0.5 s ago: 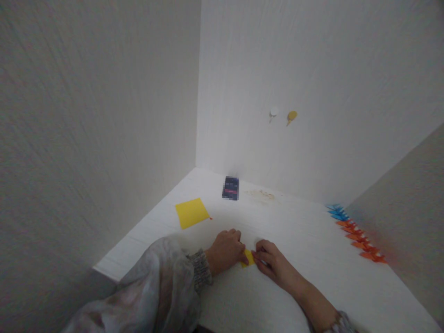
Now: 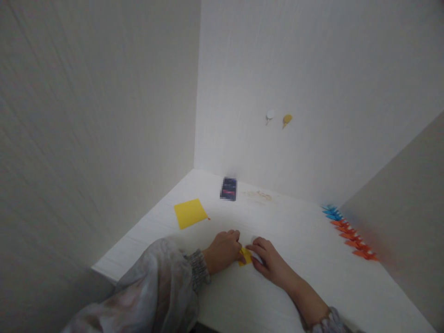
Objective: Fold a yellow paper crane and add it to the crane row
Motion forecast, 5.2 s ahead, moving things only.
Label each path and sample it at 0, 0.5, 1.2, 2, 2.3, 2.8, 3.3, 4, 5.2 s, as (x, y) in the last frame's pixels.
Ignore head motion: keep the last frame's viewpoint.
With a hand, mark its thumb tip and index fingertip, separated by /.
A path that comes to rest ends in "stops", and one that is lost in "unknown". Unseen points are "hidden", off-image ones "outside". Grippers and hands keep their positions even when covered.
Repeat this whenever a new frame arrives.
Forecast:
partly folded yellow origami paper: (245, 256) (244, 257) (247, 257) (244, 247) (244, 247) (245, 248) (245, 247) (247, 240) (246, 237)
left hand: (247, 263)/(238, 250) (247, 262)/(237, 251) (247, 264)/(238, 250) (247, 246)/(245, 244) (249, 248)/(247, 243) (249, 247)/(248, 245) (250, 243)/(250, 245) (250, 241)/(245, 231) (250, 246)/(246, 227)
right hand: (254, 260)/(245, 251) (252, 261)/(244, 254) (258, 257)/(251, 249) (250, 243)/(247, 241) (250, 245)/(249, 238) (249, 247)/(248, 237) (251, 246)/(249, 236) (255, 241)/(255, 238) (253, 242)/(253, 246)

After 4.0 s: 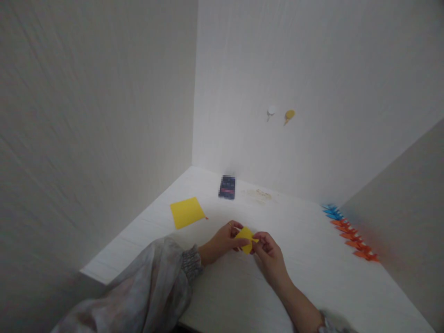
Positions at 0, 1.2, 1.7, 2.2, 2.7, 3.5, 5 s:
left hand: (248, 241)/(244, 231) (248, 247)/(244, 227) (244, 233)/(243, 231) (247, 243)/(245, 230) stops
right hand: (254, 241)/(254, 238) (251, 243)/(251, 246) (252, 241)/(252, 243) (251, 241)/(251, 246) (250, 243)/(251, 247) (252, 242)/(254, 244) (252, 245)/(253, 238)

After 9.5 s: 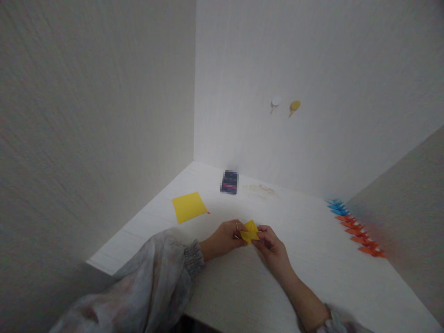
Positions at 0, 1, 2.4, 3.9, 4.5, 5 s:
left hand: (248, 245)/(251, 237) (245, 244)/(245, 239) (250, 240)/(251, 225) (248, 235)/(245, 218) stops

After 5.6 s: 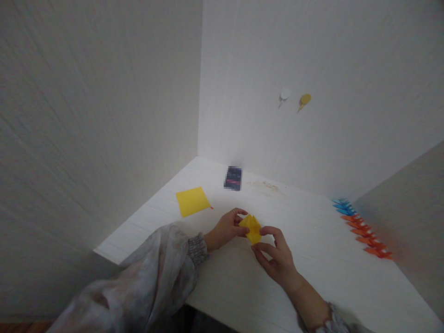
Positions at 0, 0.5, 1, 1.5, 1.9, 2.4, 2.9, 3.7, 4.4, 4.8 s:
left hand: (252, 231)/(247, 215) (252, 231)/(247, 215) (253, 236)/(250, 219) (252, 235)/(249, 218) (252, 235)/(249, 217) (247, 224)/(244, 208) (250, 226)/(248, 209) (254, 229)/(253, 224) (252, 228)/(246, 228) (250, 221)/(243, 229)
right hand: (258, 248)/(254, 248) (258, 248)/(254, 242) (255, 244)/(250, 239) (255, 245)/(250, 242) (254, 248)/(249, 245) (270, 230)/(265, 237) (251, 233)/(253, 241) (254, 237)/(253, 231) (252, 236)/(248, 233) (252, 238)/(248, 236)

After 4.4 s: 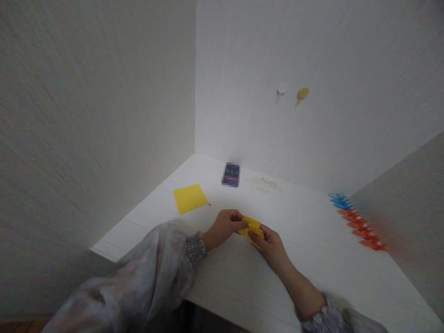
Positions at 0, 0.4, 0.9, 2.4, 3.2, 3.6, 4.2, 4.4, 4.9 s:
partly folded yellow origami paper: (251, 228) (251, 231) (251, 232) (252, 223) (248, 223) (246, 225) (244, 223) stops
left hand: (250, 224)/(245, 224) (248, 217)/(241, 225) (242, 205)/(244, 220) (250, 226)/(249, 226) (250, 226)/(250, 228) (251, 228)/(250, 231) (249, 222)/(251, 226) (250, 222)/(252, 225) (242, 211)/(250, 223)
right hand: (250, 232)/(247, 229) (250, 234)/(246, 232) (251, 235)/(249, 237) (251, 236)/(251, 229) (256, 227)/(256, 224) (256, 228)/(254, 230) (255, 234)/(249, 221) stops

